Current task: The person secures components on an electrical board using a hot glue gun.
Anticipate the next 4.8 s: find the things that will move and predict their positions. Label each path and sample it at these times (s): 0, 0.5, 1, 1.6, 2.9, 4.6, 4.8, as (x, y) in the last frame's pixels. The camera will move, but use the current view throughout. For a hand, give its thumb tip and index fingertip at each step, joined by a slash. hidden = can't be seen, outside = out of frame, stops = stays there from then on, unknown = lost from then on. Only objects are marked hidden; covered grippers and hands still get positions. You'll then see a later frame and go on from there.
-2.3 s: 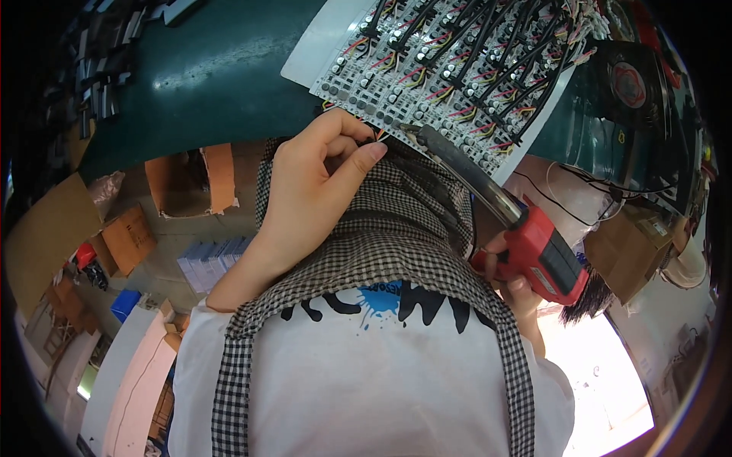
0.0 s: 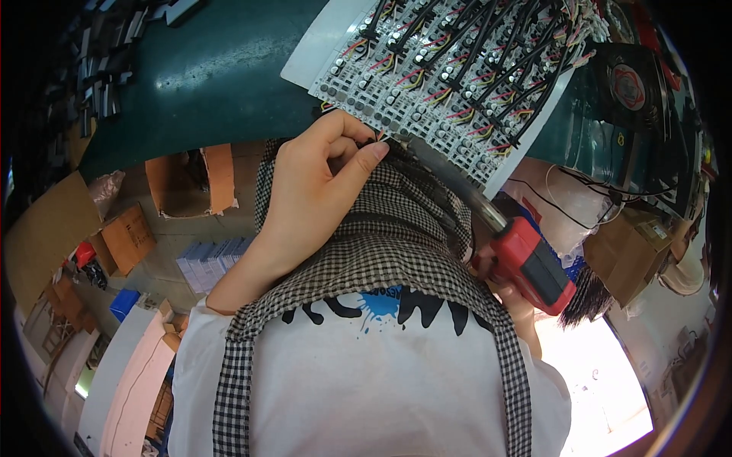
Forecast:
red soldering gun: (517, 242) (523, 242) (523, 242) (528, 238) (530, 238) (534, 222) (531, 221)
black cable with colored leads: (376, 141) (376, 140) (377, 141) (369, 145) (347, 181) (382, 134) (383, 135)
left hand: (378, 149)/(363, 150) (378, 149)/(363, 149) (378, 149)/(363, 149) (376, 153)/(369, 138) (378, 155)/(376, 134) (380, 156)/(378, 141) (380, 156)/(378, 141)
right hand: (500, 293)/(496, 233) (508, 298)/(496, 231) (510, 296)/(497, 229) (512, 295)/(501, 232) (513, 295)/(505, 227) (525, 284)/(514, 216) (519, 280)/(511, 222)

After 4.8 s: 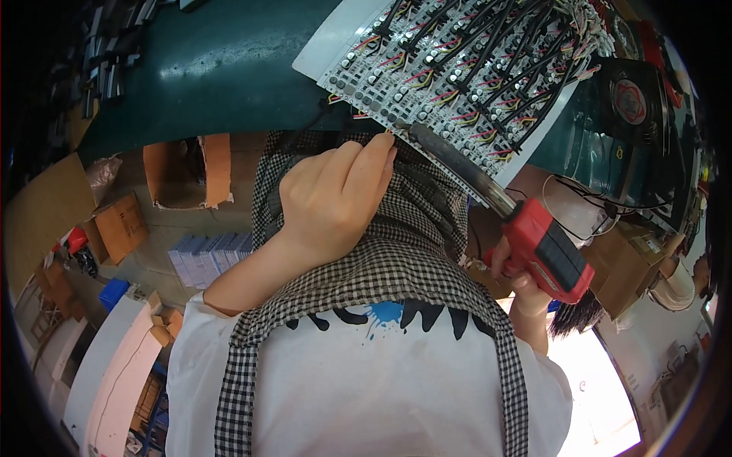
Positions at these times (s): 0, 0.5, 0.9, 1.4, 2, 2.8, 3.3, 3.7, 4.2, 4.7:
red soldering gun: (530, 226) (538, 228) (527, 222) (545, 223) (547, 221) (538, 219) (534, 214) (533, 217) (563, 208) (572, 103)
black cable with colored leads: (388, 133) (388, 132) (389, 132) (388, 131) (375, 145) stops
left hand: (383, 154)/(383, 138) (383, 154)/(386, 138) (382, 152)/(389, 137) (381, 155)/(386, 136) (374, 163)/(362, 153) (375, 159)/(357, 163) stops
right hand: (516, 284)/(509, 227) (525, 291)/(512, 219) (509, 281)/(515, 208) (531, 293)/(525, 215) (536, 291)/(521, 212) (527, 279)/(513, 213) (519, 276)/(510, 210) (524, 274)/(515, 213) (552, 274)/(534, 197) (582, 159)/(531, 104)

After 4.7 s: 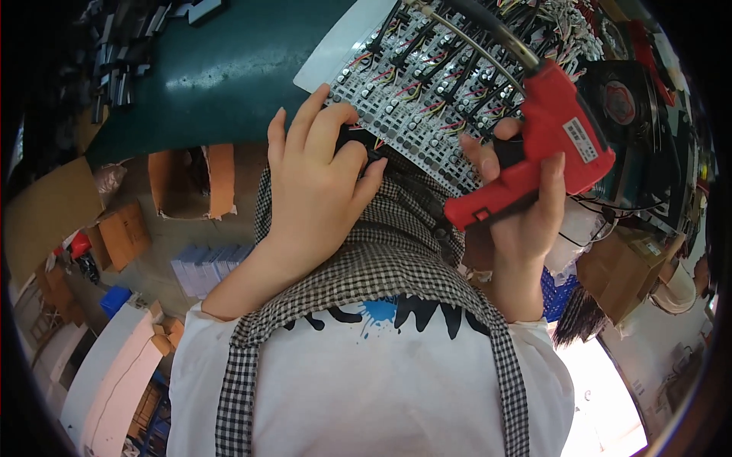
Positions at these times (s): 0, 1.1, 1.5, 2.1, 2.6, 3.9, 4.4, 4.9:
red soldering gun: (554, 105) (540, 103) (541, 104) (543, 105) (552, 186) (517, 204) (524, 206) (527, 200)
left hand: (366, 165)/(350, 168) (360, 164)/(352, 158) (357, 162)/(349, 162) (359, 158)/(351, 153) (359, 156)/(348, 154) unknown

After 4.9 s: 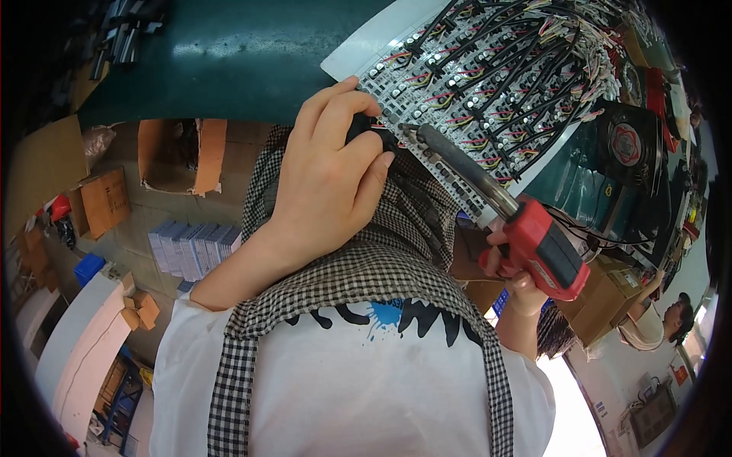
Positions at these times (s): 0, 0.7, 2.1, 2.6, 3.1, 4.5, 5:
red soldering gun: (530, 225) (567, 262) hidden (638, 294) (611, 232) (605, 245) (608, 242)
black cable with colored leads: hidden (400, 146) hidden (388, 149) (386, 156) stops
right hand: (514, 284)/(506, 218) (550, 313)/(536, 242) unknown

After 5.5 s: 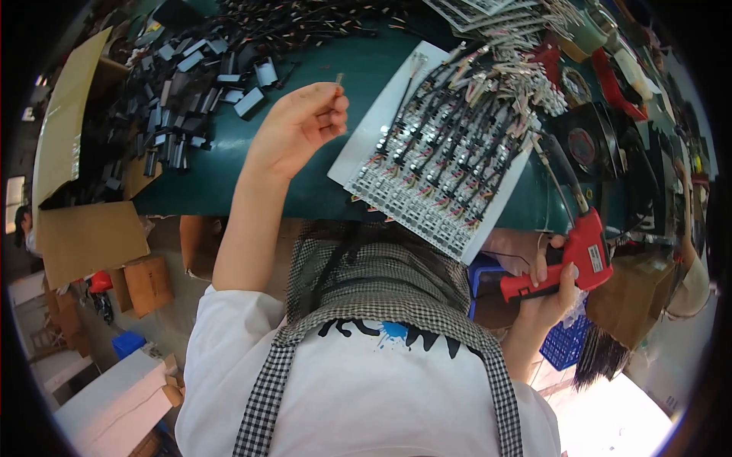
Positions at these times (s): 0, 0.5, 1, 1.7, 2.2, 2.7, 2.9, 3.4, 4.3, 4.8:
red soldering gun: (584, 238) (583, 235) (583, 239) (526, 201) (556, 206) (560, 207) (541, 205) (531, 205) (525, 208) (531, 217)
black cable with colored leads: hidden hidden (288, 48) (435, 243) (441, 257) (448, 251) (460, 246) (454, 247) (451, 249) (447, 250)
left hand: (326, 87)/(337, 93) (268, 204)/(264, 207) (296, 54)/(286, 50) (432, 253)/(432, 261) (443, 240)/(446, 266) (445, 251)/(441, 263) (456, 247)/(456, 252) (454, 240)/(453, 246) (450, 246)/(447, 247) (440, 250)/(448, 235)
right hand: (572, 264)/(570, 231) (571, 260)/(567, 228) (571, 265)/(567, 233) (465, 250)/(489, 212) (489, 236)/(525, 200) (492, 236)/(529, 202) (475, 247)/(507, 210) (470, 244)/(495, 213) (460, 251)/(484, 213) (468, 254)/(489, 219)

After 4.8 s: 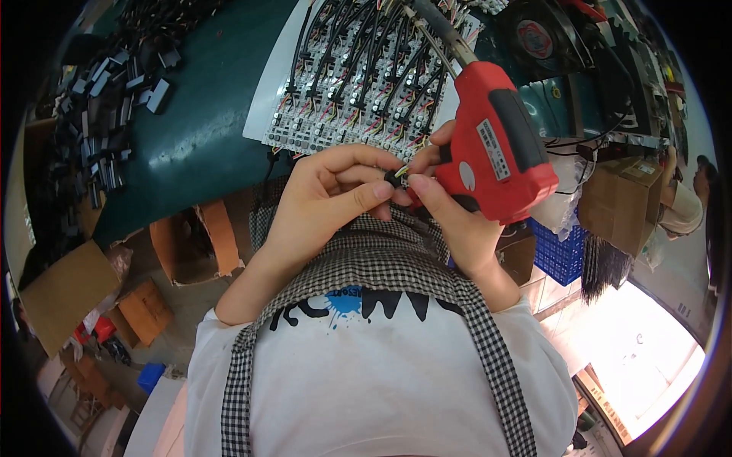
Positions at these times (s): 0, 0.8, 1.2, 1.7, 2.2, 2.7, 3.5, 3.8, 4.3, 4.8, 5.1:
red soldering gun: (489, 117) (464, 117) (463, 116) (456, 113) (494, 157) (493, 216) (487, 223) (489, 227) (488, 234) (488, 239) (482, 237)
black cable with colored leads: (392, 179) (386, 189) (386, 189) (380, 186) (325, 183) (335, 182) stops
left hand: (384, 181)/(392, 161) (390, 200)/(381, 176) (391, 201)/(377, 176) (384, 198)/(371, 173) (335, 192)/(328, 179) (342, 187)/(329, 182) stops
right hand: (418, 177)/(436, 130) (403, 185)/(420, 141) (399, 187)/(414, 135) (396, 185)/(410, 139) (438, 211)/(445, 158) (488, 264)/(461, 226) (488, 266)/(464, 249) (481, 276)/(466, 233) (473, 280)/(471, 226) (465, 284)/(473, 228) (464, 279)/(475, 219)

